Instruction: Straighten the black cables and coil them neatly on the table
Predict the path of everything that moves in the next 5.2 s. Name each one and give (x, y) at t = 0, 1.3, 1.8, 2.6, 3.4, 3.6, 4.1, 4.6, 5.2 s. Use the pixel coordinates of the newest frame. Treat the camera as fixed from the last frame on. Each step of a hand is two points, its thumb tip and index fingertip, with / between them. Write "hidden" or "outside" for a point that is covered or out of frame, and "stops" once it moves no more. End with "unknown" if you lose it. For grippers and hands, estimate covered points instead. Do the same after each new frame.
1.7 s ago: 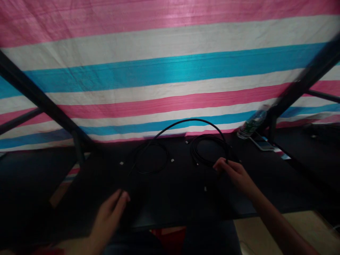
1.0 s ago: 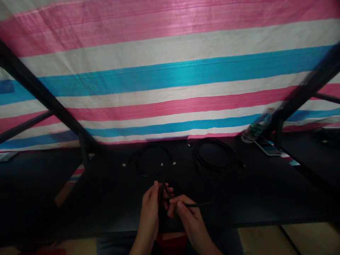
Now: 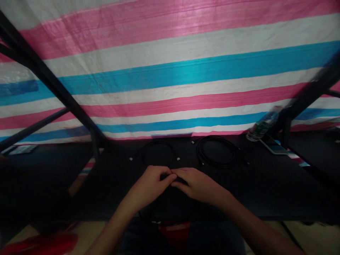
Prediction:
black cable with silver plugs: (171, 195) (180, 162) (170, 169) (165, 172) (164, 178) (175, 168) (179, 168) (154, 190) (165, 191)
left hand: (176, 175)/(176, 182) (150, 171)/(149, 183) (169, 174)/(165, 182) (148, 167)/(150, 168) (138, 162)/(146, 163) (154, 176)/(160, 170) (163, 181)/(164, 179) (136, 170)/(140, 169) (140, 175)/(147, 172)
right hand: (174, 184)/(168, 180) (211, 154)/(209, 161) (190, 176)/(188, 183) (170, 198)/(168, 197) (169, 211)/(165, 215) (172, 196)/(169, 201) (168, 191)/(167, 175) (188, 226)/(185, 225) (207, 178)/(205, 174)

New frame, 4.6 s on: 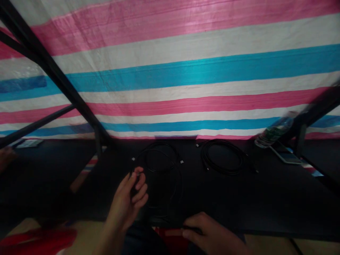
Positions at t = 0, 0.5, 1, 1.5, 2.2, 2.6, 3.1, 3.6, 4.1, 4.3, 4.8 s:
black cable with silver plugs: (157, 195) (168, 197) (172, 202) (161, 162) (160, 157) (164, 158) stops
left hand: (139, 172)/(142, 170) (142, 177)/(150, 174) (153, 181)/(151, 176) (148, 153)/(151, 149) (150, 151)/(143, 149) (150, 154)/(148, 153) (144, 151)/(144, 157) (148, 152)/(147, 158) (142, 149)/(144, 155) stops
right hand: (191, 235)/(188, 233) (214, 185)/(211, 179) (189, 181)/(189, 178) (176, 155)/(176, 155) (173, 147)/(176, 144) (183, 152)/(179, 147) (184, 151)/(180, 147) (180, 152)/(180, 148) (222, 142)/(221, 139) (232, 146)/(231, 142) (230, 138)/(228, 136)

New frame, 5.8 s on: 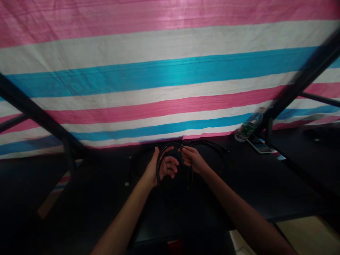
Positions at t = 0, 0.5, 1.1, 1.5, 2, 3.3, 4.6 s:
black cable with silver plugs: (173, 166) (175, 181) (175, 201) (177, 196) (177, 198) (175, 190) (149, 199)
left hand: (160, 147)/(175, 149) (164, 160)/(173, 161) (174, 174)/(177, 177) (175, 168)/(174, 170) (174, 169)/(175, 163) (170, 163)/(173, 162) (139, 188)/(144, 186)
right hand: (183, 149)/(180, 151) (180, 154)/(173, 156) (177, 172)/(179, 173) (179, 169)/(177, 169) (175, 163)/(175, 166) (179, 156)/(178, 156) (214, 176)/(210, 183)

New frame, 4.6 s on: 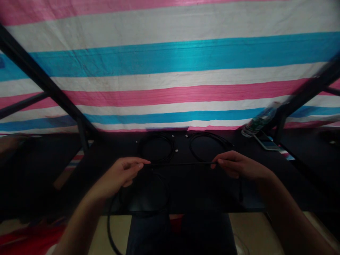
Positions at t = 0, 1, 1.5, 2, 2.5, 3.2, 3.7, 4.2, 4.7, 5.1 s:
black cable with silver plugs: (154, 174) (125, 176) (126, 172) (127, 170) (131, 176) (157, 172) (165, 182) (174, 201) (167, 202) (158, 196)
left hand: (145, 165)/(149, 165) (87, 177)/(94, 180) unknown
right hand: (216, 162)/(211, 169) (220, 158)/(230, 166) (229, 150)/(246, 159) (227, 162)/(241, 175) (228, 213)/(222, 213) (196, 177)/(184, 170) (240, 189)/(234, 192) (269, 207)/(265, 212) (238, 230)/(206, 201) (172, 202)/(155, 195)

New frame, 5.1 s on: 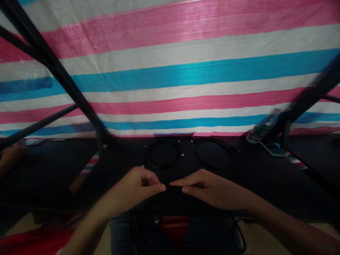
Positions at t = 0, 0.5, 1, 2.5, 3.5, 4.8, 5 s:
black cable with silver plugs: (168, 187) (178, 188) (173, 184) (176, 185) (182, 206) (174, 196) (171, 198)
left hand: (166, 188)/(156, 198) (150, 188)/(145, 198) (156, 184)/(152, 195) (147, 179)/(147, 186) (163, 211)/(160, 212) (125, 213)/(129, 215) (148, 203)/(150, 214)
right hand: (181, 191)/(165, 185) (226, 189)/(216, 189) (203, 187)/(190, 181) (217, 190)/(205, 188) (205, 201)/(194, 199) (212, 184)/(210, 190) (195, 191)/(192, 197)

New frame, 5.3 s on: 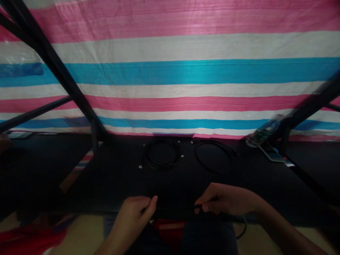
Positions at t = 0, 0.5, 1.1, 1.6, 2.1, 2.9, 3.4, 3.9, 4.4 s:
black cable with silver plugs: (176, 208) (174, 211) (171, 191) (179, 200) (164, 192) (163, 194) (170, 176) (183, 118) (182, 166)
right hand: (201, 211)/(196, 216) (210, 208)/(206, 214) (214, 194)/(210, 204) (192, 202)/(190, 212) (210, 191)/(222, 201) (208, 196)/(227, 208) (232, 164)/(243, 175) (260, 143)/(258, 148) (205, 182)/(203, 183)

